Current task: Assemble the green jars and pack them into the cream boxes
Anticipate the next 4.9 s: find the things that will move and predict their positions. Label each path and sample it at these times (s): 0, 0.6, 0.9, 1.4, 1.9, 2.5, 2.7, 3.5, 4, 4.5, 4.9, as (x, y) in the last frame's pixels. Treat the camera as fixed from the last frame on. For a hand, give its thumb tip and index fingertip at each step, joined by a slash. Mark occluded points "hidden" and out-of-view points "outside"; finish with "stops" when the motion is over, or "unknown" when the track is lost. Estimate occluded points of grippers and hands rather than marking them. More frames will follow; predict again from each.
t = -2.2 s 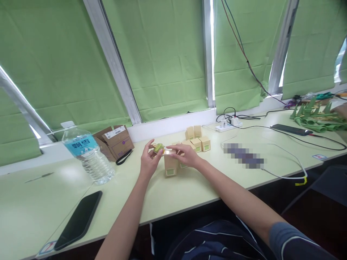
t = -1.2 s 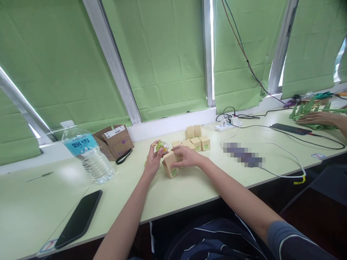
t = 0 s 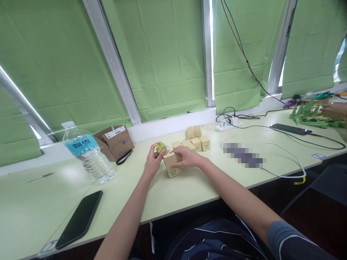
left hand: (166, 149)/(162, 144) (167, 153)/(164, 146) (167, 152)/(165, 146) (168, 155)/(167, 149) (168, 158)/(171, 152) (168, 157)/(171, 158) (168, 158)/(171, 158) (160, 151)/(160, 152) (163, 151)/(166, 155) (167, 152)/(168, 153) (166, 153)/(168, 156)
right hand: (171, 168)/(172, 158) (172, 166)/(172, 155) (172, 165)/(173, 155) (172, 165)/(170, 153) (172, 166)/(169, 151) (171, 166)/(169, 153) (171, 166)/(168, 153) (171, 159)/(173, 156) (172, 155)/(176, 159) (172, 156)/(176, 159) (174, 152)/(175, 154)

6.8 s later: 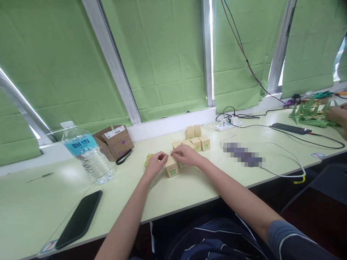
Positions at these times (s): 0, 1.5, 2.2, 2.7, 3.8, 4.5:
cream box with green label: (172, 167) (171, 168) (184, 146) (194, 152) (191, 157) (191, 156)
left hand: (168, 156)/(168, 160) (171, 155)/(170, 160) (168, 152)/(170, 157) (177, 160)/(176, 166) (180, 166)/(179, 169) (179, 165)/(176, 167)
right hand: (174, 155)/(171, 157) (170, 170)/(165, 157) (182, 141)/(180, 133) (193, 154)/(191, 143) (192, 159)/(191, 151) (191, 159)/(191, 147)

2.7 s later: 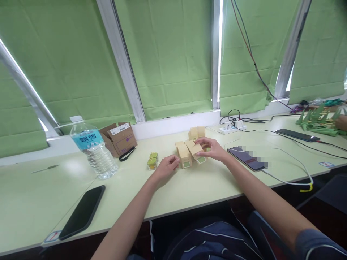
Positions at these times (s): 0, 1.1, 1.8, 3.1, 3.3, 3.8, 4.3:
cream box with green label: (207, 147) (207, 147) (207, 147) (208, 148) (207, 148) (204, 148) (200, 147)
left hand: (180, 160)/(179, 166) (183, 166)/(182, 169) stops
right hand: (197, 155)/(195, 144) (195, 159)/(195, 152) (194, 159)/(194, 148) (207, 149)/(209, 144) (204, 150)/(205, 144) (202, 149)/(198, 143) (203, 137)/(201, 131)

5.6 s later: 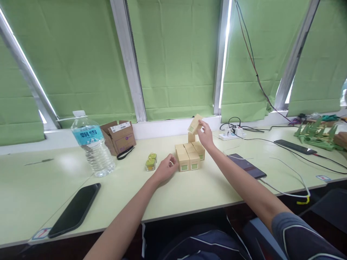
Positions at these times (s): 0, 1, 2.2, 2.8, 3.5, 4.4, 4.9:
cream box with green label: (195, 125) (170, 167) (173, 163) (173, 163) (173, 164) (171, 167) (172, 168)
green-lidded small jar: (150, 165) (150, 165) (150, 165) (151, 164) (152, 163) (158, 155) (162, 156)
left hand: (178, 164)/(176, 164) (169, 154)/(170, 148) (169, 154)/(171, 153) (148, 156)/(151, 157) (152, 158)/(150, 160) (157, 150)/(155, 153) (161, 150)/(159, 153)
right hand: (198, 130)/(198, 120) (173, 161)/(168, 155) (174, 159)/(170, 149) (174, 159)/(171, 150) (173, 160)/(170, 147) (172, 163)/(168, 154) (175, 162)/(169, 156)

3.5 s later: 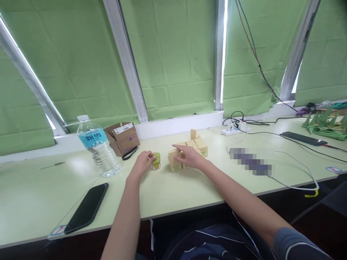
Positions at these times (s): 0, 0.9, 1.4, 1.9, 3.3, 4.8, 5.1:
cream box with green label: (175, 162) (174, 165) (174, 166) (175, 169) (178, 168) stops
green-lidded small jar: (155, 162) (161, 154) (164, 154) (167, 154) (162, 147) (174, 144) (176, 142)
left hand: (155, 157)/(154, 159) (159, 149)/(158, 152) (163, 149)/(162, 151) (165, 149)/(165, 152) (153, 140)/(155, 144) (170, 141)/(170, 140) (175, 146)/(174, 139)
right hand: (176, 158)/(172, 146) (175, 161)/(170, 152) (177, 160)/(171, 154) (178, 157)/(173, 155) (181, 145)/(177, 146) (180, 146)/(177, 139) (181, 145)/(181, 133)

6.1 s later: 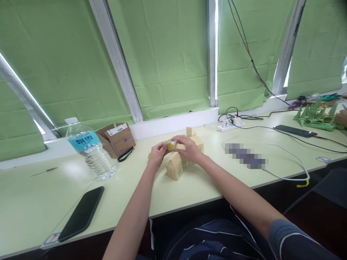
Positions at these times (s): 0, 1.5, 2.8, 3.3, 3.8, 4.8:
green-lidded small jar: (171, 145) (164, 151) stops
left hand: (167, 143)/(171, 143) (164, 147)/(167, 147) (162, 147)/(166, 146) (163, 148)/(166, 146) (164, 148)/(167, 146) (168, 151)/(169, 148)
right hand: (174, 149)/(172, 140) (176, 159)/(175, 157) (173, 164)/(174, 158) (172, 164)/(165, 159) (173, 163)/(167, 161) (173, 163)/(178, 162)

